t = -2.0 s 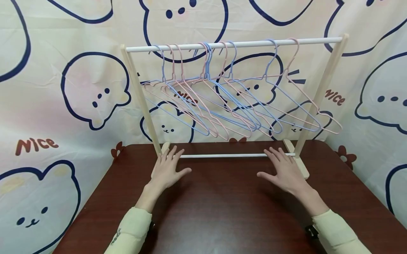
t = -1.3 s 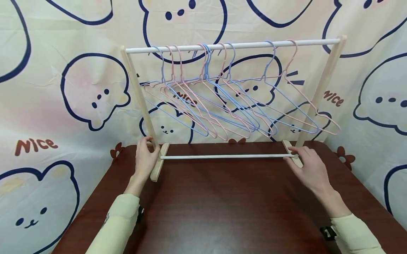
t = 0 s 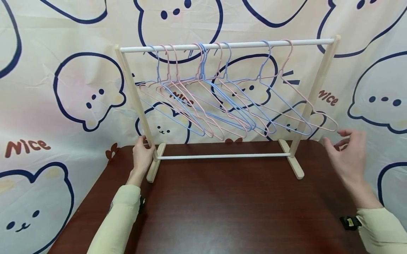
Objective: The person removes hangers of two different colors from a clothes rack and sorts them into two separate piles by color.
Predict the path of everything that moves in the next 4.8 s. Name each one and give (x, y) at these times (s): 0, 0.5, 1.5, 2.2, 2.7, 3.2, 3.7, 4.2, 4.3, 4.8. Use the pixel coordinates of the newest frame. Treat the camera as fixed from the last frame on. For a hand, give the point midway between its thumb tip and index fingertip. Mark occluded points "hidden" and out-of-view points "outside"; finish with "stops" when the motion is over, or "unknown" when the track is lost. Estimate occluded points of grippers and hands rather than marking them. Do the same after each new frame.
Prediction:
pink wire hanger: (289, 97) (288, 97) (289, 91) (315, 91) (323, 107) (310, 142) (280, 166) (270, 176) (269, 177) (265, 187)
right hand: (328, 136) (316, 123) (319, 118) (338, 126) (349, 146) (343, 174) (320, 193) (308, 203) (307, 206) (304, 219)

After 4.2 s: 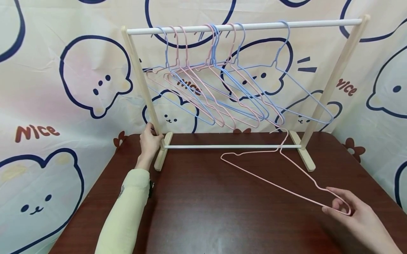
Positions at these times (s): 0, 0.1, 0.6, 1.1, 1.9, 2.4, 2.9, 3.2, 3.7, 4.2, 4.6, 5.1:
pink wire hanger: (281, 169) (280, 170) (275, 180) stops
blue wire hanger: (281, 85) (281, 85) (281, 85) (281, 85) (281, 85) (281, 85) (281, 85) (281, 85) (281, 85) (280, 85) (282, 81) (292, 76)
right hand: (320, 198) (319, 201) (315, 213) (314, 212) (312, 189) (319, 155) (318, 134) (318, 124) (314, 111) (312, 107) (315, 109) (325, 113)

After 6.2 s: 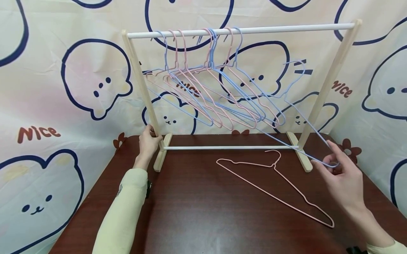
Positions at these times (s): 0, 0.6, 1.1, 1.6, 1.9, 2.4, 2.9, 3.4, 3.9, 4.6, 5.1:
blue wire hanger: (280, 119) (256, 144) (233, 164) (217, 176) (209, 183) (207, 188) stops
right hand: (316, 153) (293, 170) (269, 180) (254, 188) (246, 193) (244, 196) (249, 197) (258, 175) (269, 153) (278, 127) (273, 114)

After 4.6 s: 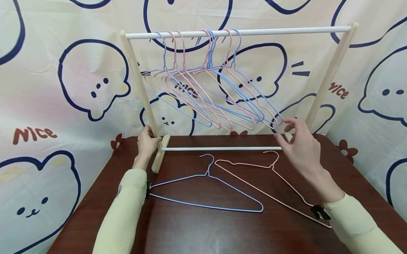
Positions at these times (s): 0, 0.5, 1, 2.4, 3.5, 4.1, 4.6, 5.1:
blue wire hanger: (242, 89) (242, 89) (239, 90) (245, 86) (263, 99) (249, 124) (237, 144) (219, 164)
right hand: (277, 128) (272, 115) (266, 111) (269, 116) (291, 135) (283, 155) (269, 168) (252, 179)

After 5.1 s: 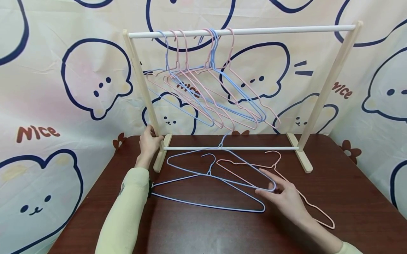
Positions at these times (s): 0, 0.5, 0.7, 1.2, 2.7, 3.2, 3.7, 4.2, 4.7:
blue wire hanger: (221, 164) (209, 179) (205, 183) (205, 189) stops
right hand: (254, 179) (245, 189) (243, 190) (246, 193) (267, 145) (267, 125) (260, 116) (263, 114) (268, 115)

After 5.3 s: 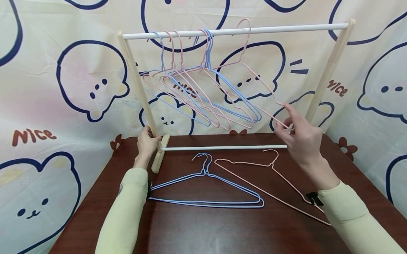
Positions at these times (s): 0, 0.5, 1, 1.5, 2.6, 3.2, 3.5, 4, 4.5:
pink wire hanger: (246, 85) (257, 88) (263, 89) (280, 83) (283, 119) (270, 143) (269, 151) (268, 162) (272, 170)
right hand: (278, 114) (289, 118) (296, 117) (313, 115) (327, 153) (319, 178) (316, 185) (312, 188) (315, 194)

